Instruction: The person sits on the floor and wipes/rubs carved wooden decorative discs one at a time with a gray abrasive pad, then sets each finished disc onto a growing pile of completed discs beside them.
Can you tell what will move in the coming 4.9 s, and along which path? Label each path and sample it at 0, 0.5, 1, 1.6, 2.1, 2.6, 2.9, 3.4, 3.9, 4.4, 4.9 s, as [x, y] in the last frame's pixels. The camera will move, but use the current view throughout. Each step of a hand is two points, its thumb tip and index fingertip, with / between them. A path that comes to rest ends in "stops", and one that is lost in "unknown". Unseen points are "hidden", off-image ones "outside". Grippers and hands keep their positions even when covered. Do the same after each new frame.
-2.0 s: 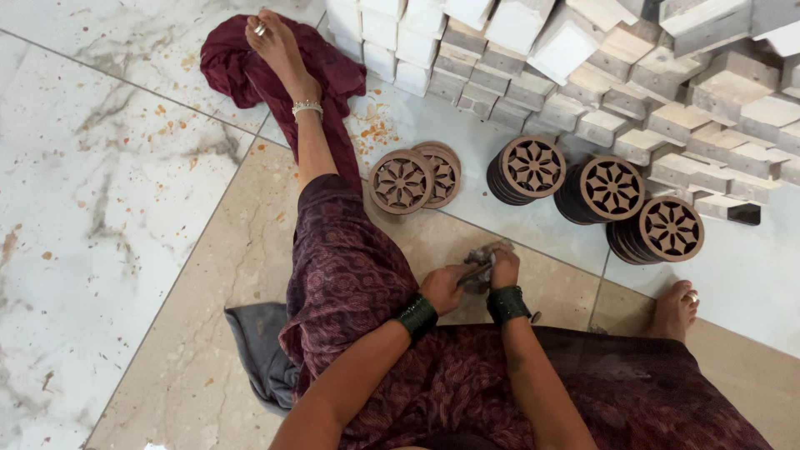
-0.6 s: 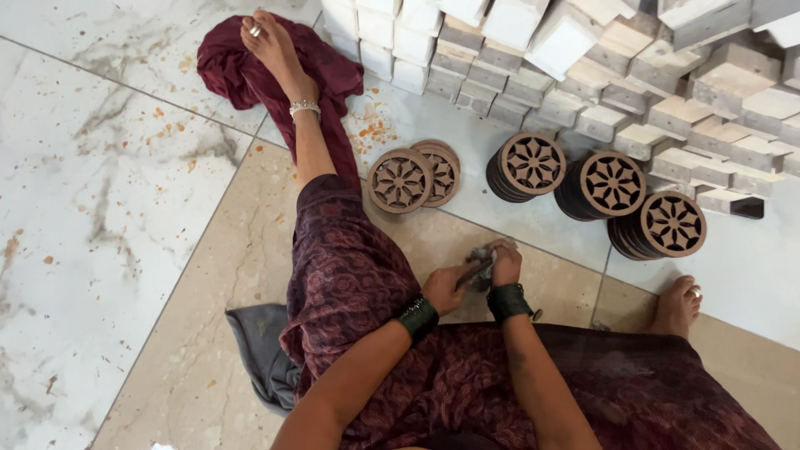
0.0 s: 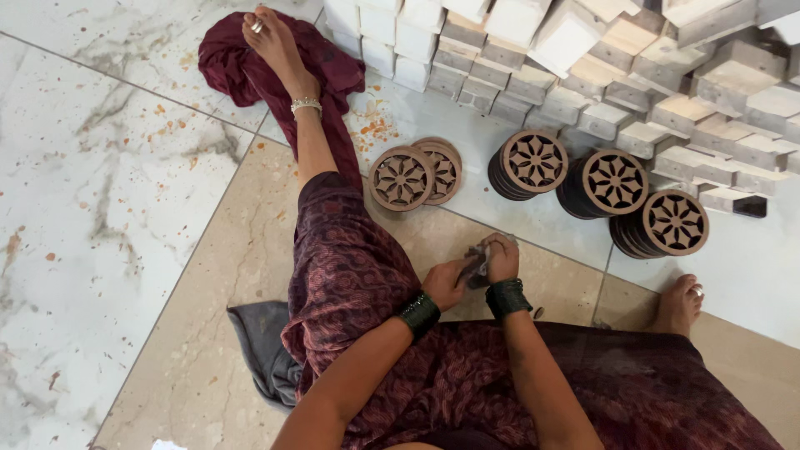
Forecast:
right hand: [490, 232]/[480, 237] [469, 238]/[464, 241] [482, 229]/[479, 232] [495, 227]/[486, 232] [481, 224]/[476, 233] [467, 224]/[469, 236] [498, 227]/[485, 232] [481, 221]/[477, 235] [468, 226]/[471, 234] [485, 226]/[482, 231] [494, 228]/[484, 231]

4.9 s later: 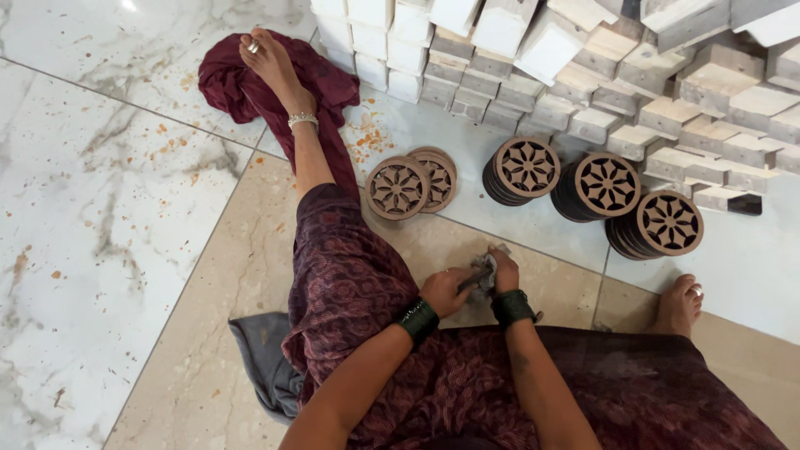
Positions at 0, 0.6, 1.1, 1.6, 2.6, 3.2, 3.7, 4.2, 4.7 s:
gray abrasive cloth pad: [485, 270] [477, 266] [470, 262] [475, 262] [477, 264] [476, 266] [474, 262] [482, 270] [476, 264]
left hand: [472, 287]/[476, 271] [464, 285]/[467, 264] [457, 283]/[461, 264] [463, 289]/[465, 270] [462, 285]/[471, 259] [458, 286]/[470, 261] [462, 288]/[469, 264] [461, 288]/[477, 262] [459, 290]/[471, 257]
right hand: [492, 234]/[482, 238] [473, 236]/[473, 224] [472, 244]/[456, 230] [479, 246]/[462, 235] [484, 240]/[468, 234] [481, 238]/[465, 232] [477, 244]/[462, 233] [489, 240]/[476, 232] [481, 237]/[466, 232]

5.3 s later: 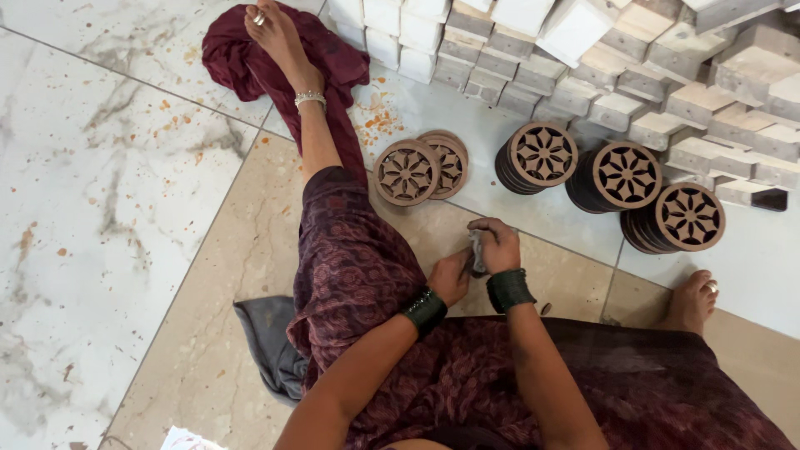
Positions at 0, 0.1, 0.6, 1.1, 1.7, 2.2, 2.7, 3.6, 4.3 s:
gray abrasive cloth pad: [479, 249] [486, 255] [485, 244] [489, 258] [492, 260] [475, 251] [500, 262] stops
carved wooden disc: [468, 261] [476, 262] [458, 264] [479, 262] [481, 264] [461, 263] [472, 260] [455, 248] [539, 176]
left hand: [463, 270]/[472, 249] [465, 275]/[478, 246] [466, 273]/[465, 260] [473, 277]/[482, 248] [465, 280]/[486, 250] [460, 266]/[470, 251] [474, 251]/[470, 233] [455, 234]/[455, 221] [483, 296]/[489, 280]
right hand: [485, 228]/[470, 221] [492, 225]/[477, 218] [468, 235]/[453, 227] [498, 229]/[486, 218] [505, 222]/[491, 217] [478, 227]/[463, 220] [501, 240]/[506, 220] [440, 283]/[461, 213] [510, 208]/[546, 144]

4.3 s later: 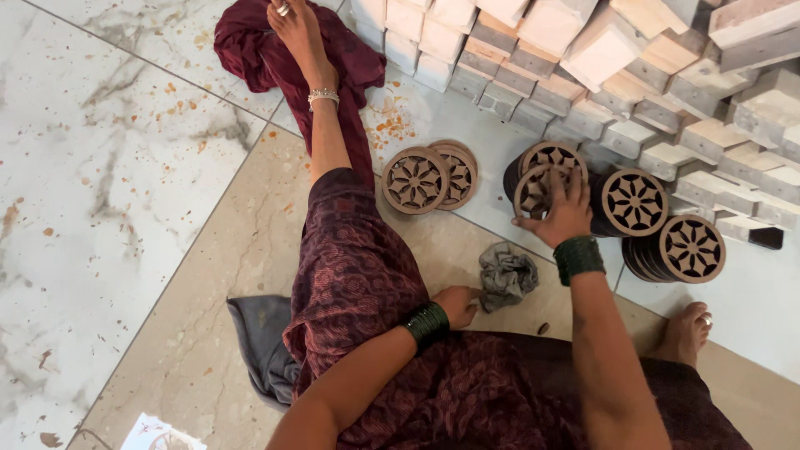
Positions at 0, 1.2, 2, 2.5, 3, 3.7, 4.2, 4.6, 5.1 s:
gray abrasive cloth pad: [508, 275] [508, 275] [508, 275] [508, 275] [508, 275] [508, 275] [520, 272] [534, 271] [476, 256]
carved wooden disc: [545, 195] [558, 175] stops
carved wooden disc: [416, 180] [417, 184] [437, 229] [469, 228] [480, 232] [458, 241] [472, 248] [472, 258] [468, 279]
small pile of carved wooden discs: [444, 176] [439, 185] [430, 225] [432, 207] stops
left hand: [476, 308]/[483, 293] [484, 362]/[483, 352] [485, 318]/[489, 305] [472, 263]/[465, 265] [467, 261]/[448, 233] [446, 250]/[444, 235] [464, 255]/[459, 239] [463, 260]/[459, 246] [469, 292]/[465, 283]
right hand: [512, 223]/[552, 163] [407, 195]/[427, 139] [425, 229]/[446, 182] [478, 215]/[491, 217] [504, 222]/[498, 218] [487, 238]/[498, 215] [508, 266]/[519, 231] [540, 260]/[556, 243] [481, 252]/[485, 230]

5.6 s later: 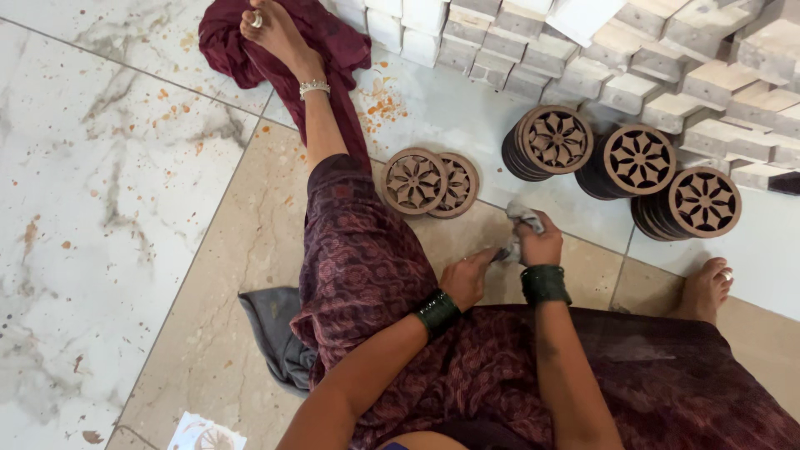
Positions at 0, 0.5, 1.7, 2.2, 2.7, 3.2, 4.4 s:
gray abrasive cloth pad: [520, 230] [514, 226] [470, 234] [471, 230] [510, 237] [498, 229] [485, 231]
carved wooden disc: [498, 255] [494, 253] [465, 258] [465, 262] [486, 260] [480, 259] [475, 257]
left hand: [483, 266]/[495, 247] [479, 267]/[490, 246] [466, 267]/[472, 248] [466, 267]/[472, 257] [472, 273]/[490, 251] [467, 275]/[484, 247] [470, 270]/[479, 243]
right hand: [516, 218]/[522, 206] [509, 213]/[512, 206] [473, 223]/[478, 204] [468, 233]/[474, 214] [500, 215]/[506, 205] [493, 218]/[493, 215] [480, 220]/[485, 210]

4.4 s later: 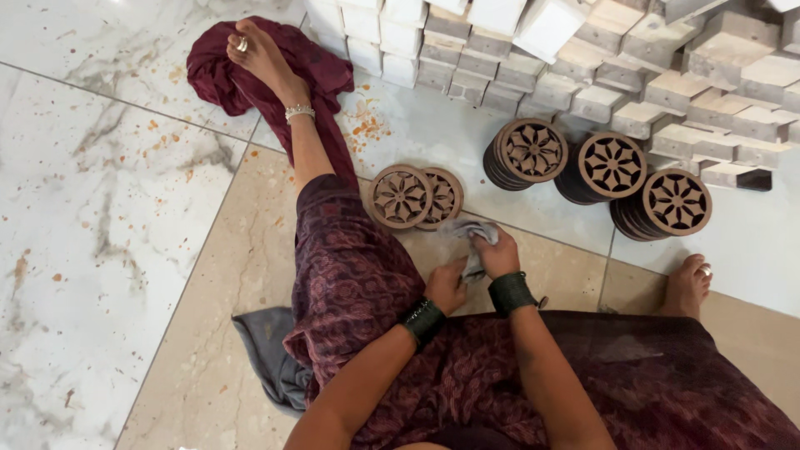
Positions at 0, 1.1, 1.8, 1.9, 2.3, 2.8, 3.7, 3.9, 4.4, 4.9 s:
gray abrasive cloth pad: [474, 241] [450, 236] [472, 237] [465, 245] [476, 239] [490, 240] [456, 240] [455, 236] [452, 239] [479, 243]
carved wooden disc: [466, 267] [451, 269] [458, 264] [455, 268] [464, 263] [474, 266] [453, 267] [456, 265] [450, 268] [463, 268]
left hand: [462, 281]/[470, 253] [456, 274]/[450, 273] [459, 282]/[458, 255] [456, 279]/[458, 263] [463, 276]/[469, 257] [471, 277]/[479, 254] [460, 270]/[458, 268] [466, 274]/[454, 273] [459, 271]/[457, 266] [463, 280]/[468, 257]
right hand: [468, 231]/[472, 221] [449, 241]/[458, 224] [464, 231]/[475, 218] [462, 233]/[473, 217] [467, 229]/[480, 215] [482, 224]/[484, 220] [452, 245]/[460, 228] [457, 237]/[467, 218] [449, 247]/[456, 229] [474, 232]/[484, 217]

